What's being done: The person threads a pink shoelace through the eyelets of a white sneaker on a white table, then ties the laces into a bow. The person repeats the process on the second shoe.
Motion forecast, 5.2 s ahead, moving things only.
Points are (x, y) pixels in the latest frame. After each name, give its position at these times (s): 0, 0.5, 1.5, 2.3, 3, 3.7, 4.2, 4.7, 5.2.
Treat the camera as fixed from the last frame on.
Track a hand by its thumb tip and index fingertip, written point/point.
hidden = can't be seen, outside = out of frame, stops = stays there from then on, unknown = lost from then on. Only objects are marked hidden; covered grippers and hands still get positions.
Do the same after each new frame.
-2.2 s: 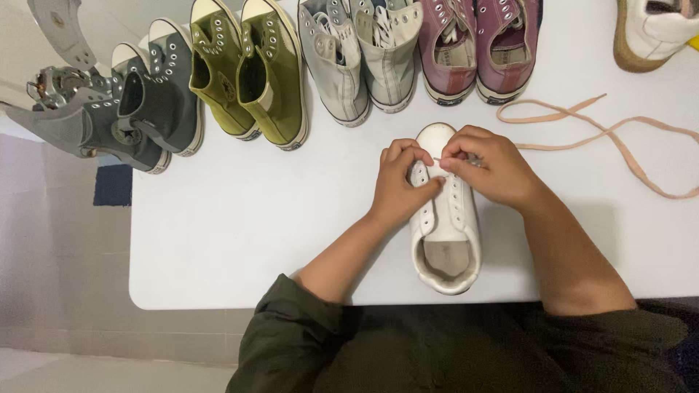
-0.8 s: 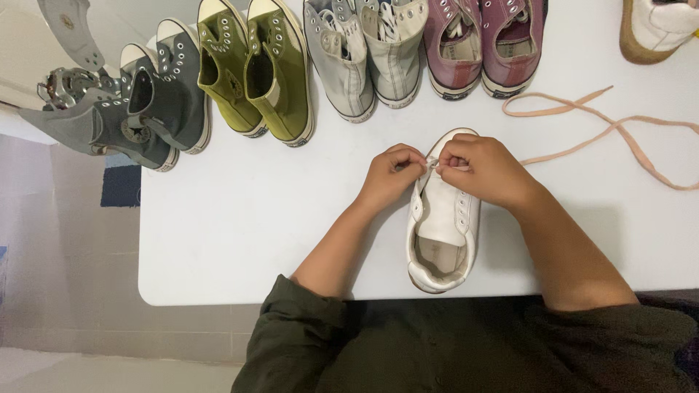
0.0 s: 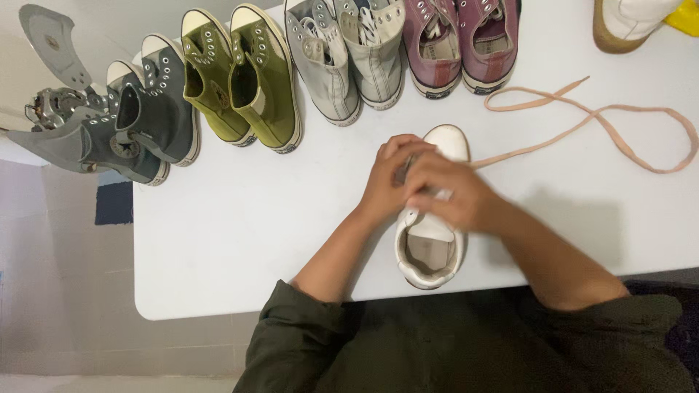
white low-top sneaker: (433, 216) (431, 211) (421, 211) (418, 226) (427, 208) stops
pink shoelace: (593, 114) (596, 114) (558, 175) (443, 155) (430, 154) (430, 173) (481, 96) (495, 103) (489, 68)
left hand: (428, 183)/(429, 154) (439, 191)/(438, 178) (399, 267)/(421, 259) (421, 160)/(420, 158) (401, 148)/(383, 128) (406, 154)/(402, 125) (377, 173)/(384, 188) (371, 176)/(381, 188) (361, 151)/(365, 149)
right hand: (411, 206)/(414, 201) (445, 225)/(449, 188) (457, 160)/(461, 149) (544, 102)/(501, 118) (418, 105)/(404, 111) (430, 87)/(421, 85) (608, 7)/outside (637, 20)/(626, 11) (606, 19)/(578, 23)

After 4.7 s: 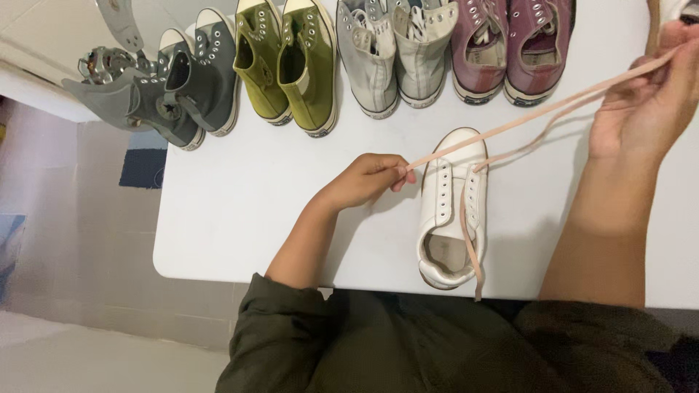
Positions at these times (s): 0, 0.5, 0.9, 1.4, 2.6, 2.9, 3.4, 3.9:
pink shoelace: (535, 116) (535, 80) (517, 113) (529, 126) (525, 130) (522, 129) (507, 158) (508, 162)
left hand: (400, 171)/(408, 185) (393, 146)/(398, 144) (429, 154)/(436, 137) (428, 153)/(435, 143) (426, 176)/(433, 152) (425, 172)/(432, 152) (452, 232)/(468, 206) (451, 278)/(461, 270)
right hand: (695, 50)/(683, 40) (663, 46)/(632, 46) (473, 164)/(471, 159) (457, 174)/(454, 167) (443, 170)/(446, 168) (455, 214)/(458, 209) (481, 243)/(492, 244) (489, 307)/(470, 297)

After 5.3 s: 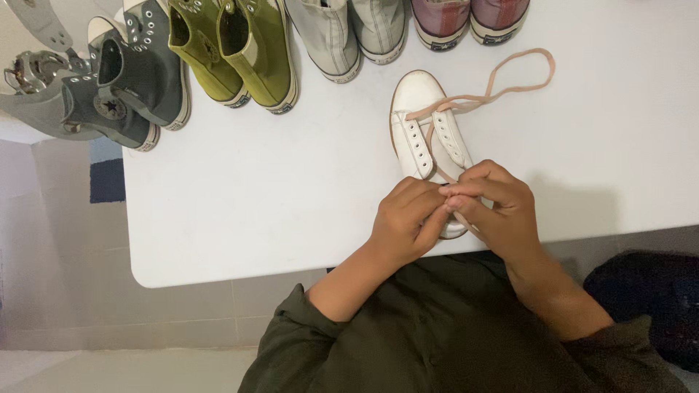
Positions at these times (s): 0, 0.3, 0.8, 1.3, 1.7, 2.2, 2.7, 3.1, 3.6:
pink shoelace: (481, 100) (482, 101) (481, 91) (474, 95) (467, 98) (448, 192) (441, 214) (441, 185) (438, 164)
left hand: (452, 204)/(450, 199) (462, 218)/(461, 207) (455, 195)/(461, 192) (448, 179)/(455, 179) (446, 182)/(455, 172) (420, 177)/(442, 148) (454, 204)/(454, 198) (456, 198)/(465, 198) (413, 185)/(392, 143)
right hand: (449, 202)/(446, 188) (447, 205)/(445, 204) (485, 182)/(468, 184) (488, 192)/(452, 135) (447, 179)/(429, 176) (529, 301)/(494, 294) (440, 238)/(451, 214) (445, 191)/(429, 172) (428, 226)/(436, 222)

